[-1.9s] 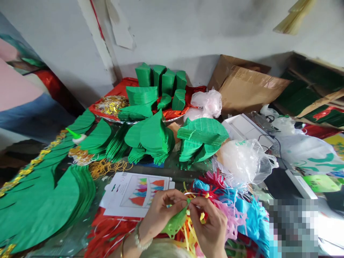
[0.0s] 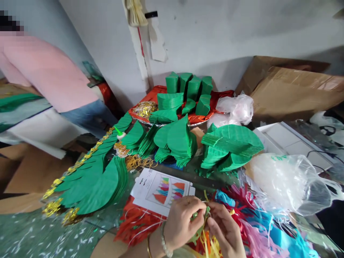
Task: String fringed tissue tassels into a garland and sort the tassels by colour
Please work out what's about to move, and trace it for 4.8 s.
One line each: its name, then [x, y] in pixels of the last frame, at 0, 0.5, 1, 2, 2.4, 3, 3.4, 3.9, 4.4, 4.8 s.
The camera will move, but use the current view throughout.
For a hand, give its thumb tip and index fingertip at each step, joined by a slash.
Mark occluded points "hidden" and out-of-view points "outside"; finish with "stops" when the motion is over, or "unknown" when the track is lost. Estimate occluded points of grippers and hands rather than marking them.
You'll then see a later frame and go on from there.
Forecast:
multicoloured tissue tassel garland on white string: [204, 237] [203, 228] [204, 227] [193, 236] [193, 232] [192, 232] [169, 222] [162, 222] [162, 224] [160, 216]
left hand: [201, 210]/[206, 215] [184, 181]/[184, 184] [158, 177]/[149, 158] unknown
right hand: [210, 218]/[207, 209] [211, 214]/[209, 211] [213, 220]/[212, 220] [205, 227]/[199, 227] [205, 227]/[202, 226] [243, 239]/[239, 234] [222, 239]/[217, 234] [191, 250]/[186, 247] [190, 230]/[186, 233] [210, 208]/[208, 212]

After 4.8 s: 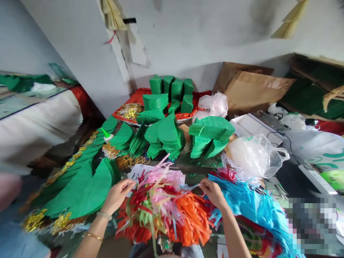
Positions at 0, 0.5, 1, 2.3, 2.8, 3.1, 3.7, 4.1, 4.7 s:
multicoloured tissue tassel garland on white string: [159, 201] [145, 174] [129, 183] [137, 175] [154, 183] [164, 195] [160, 188] [167, 183] [176, 172]
left hand: [135, 184]/[135, 187] [125, 168]/[127, 170] [103, 171]/[105, 171] [108, 170]/[110, 174] [124, 168]/[126, 175] [134, 163]/[133, 169] [135, 163]/[134, 170] [139, 164]/[136, 171] [138, 159]/[134, 165]
right hand: [201, 185]/[200, 189] [275, 174]/[269, 177] [260, 180]/[264, 173] [217, 176]/[219, 180] [249, 180]/[247, 183] [245, 170]/[245, 170] [254, 177]/[252, 178] [245, 178]/[247, 180] [255, 173]/[254, 173]

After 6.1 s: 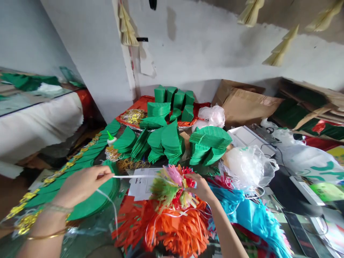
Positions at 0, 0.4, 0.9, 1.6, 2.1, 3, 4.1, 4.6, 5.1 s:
multicoloured tissue tassel garland on white string: [173, 188] [182, 187] [181, 185] [185, 188] [184, 184] [186, 193] [187, 187] [190, 193] [195, 186]
left hand: [110, 174]/[105, 179] [179, 190]/[179, 183] [175, 174]/[177, 173] [178, 172]/[180, 173] [175, 170]/[174, 170] [180, 181]/[181, 174] [174, 189]/[177, 186] [189, 193]/[191, 211] [190, 184]/[188, 192]
right hand: [187, 188]/[185, 178] [196, 195]/[194, 190] [201, 175]/[197, 177] [200, 170]/[203, 179] [201, 170]/[200, 175] [205, 186]/[201, 182] [196, 194]/[193, 200] [180, 213]/[176, 202] [192, 222]/[193, 205]

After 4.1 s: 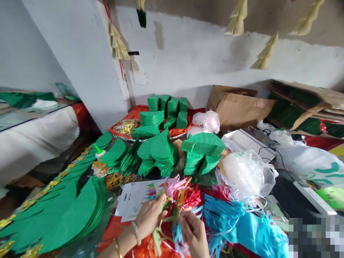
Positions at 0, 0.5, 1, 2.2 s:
multicoloured tissue tassel garland on white string: [177, 204] [180, 212] [185, 203] [163, 212]
left hand: [163, 207]/[167, 203] [178, 212]/[180, 234] [179, 201]/[177, 211] [171, 230]/[173, 210]
right hand: [184, 214]/[182, 221] [167, 238]/[164, 224] [179, 251]/[182, 228] [157, 219]/[166, 195]

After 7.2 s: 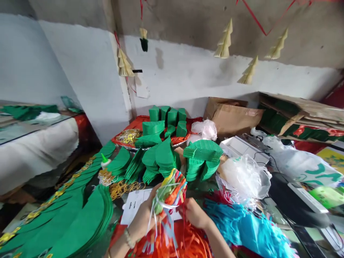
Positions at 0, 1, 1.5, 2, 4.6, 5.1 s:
multicoloured tissue tassel garland on white string: [169, 195] [192, 228] [191, 199] hidden hidden hidden
flat white printed packaging box: [141, 206] [141, 206] [141, 206] [154, 199] [113, 221] [148, 197]
left hand: [166, 213]/[166, 188] [178, 230]/[187, 218] [195, 222]/[191, 204] [150, 216]/[153, 206] [163, 204]/[163, 219] [157, 188]/[166, 190]

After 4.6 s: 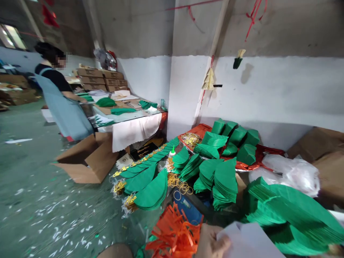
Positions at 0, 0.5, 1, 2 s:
flat white printed packaging box: [248, 242] [250, 238] [243, 245] [239, 245]
left hand: [233, 239]/[224, 254] [224, 211]/[230, 221] [222, 212]/[219, 212] [229, 219]/[229, 217]

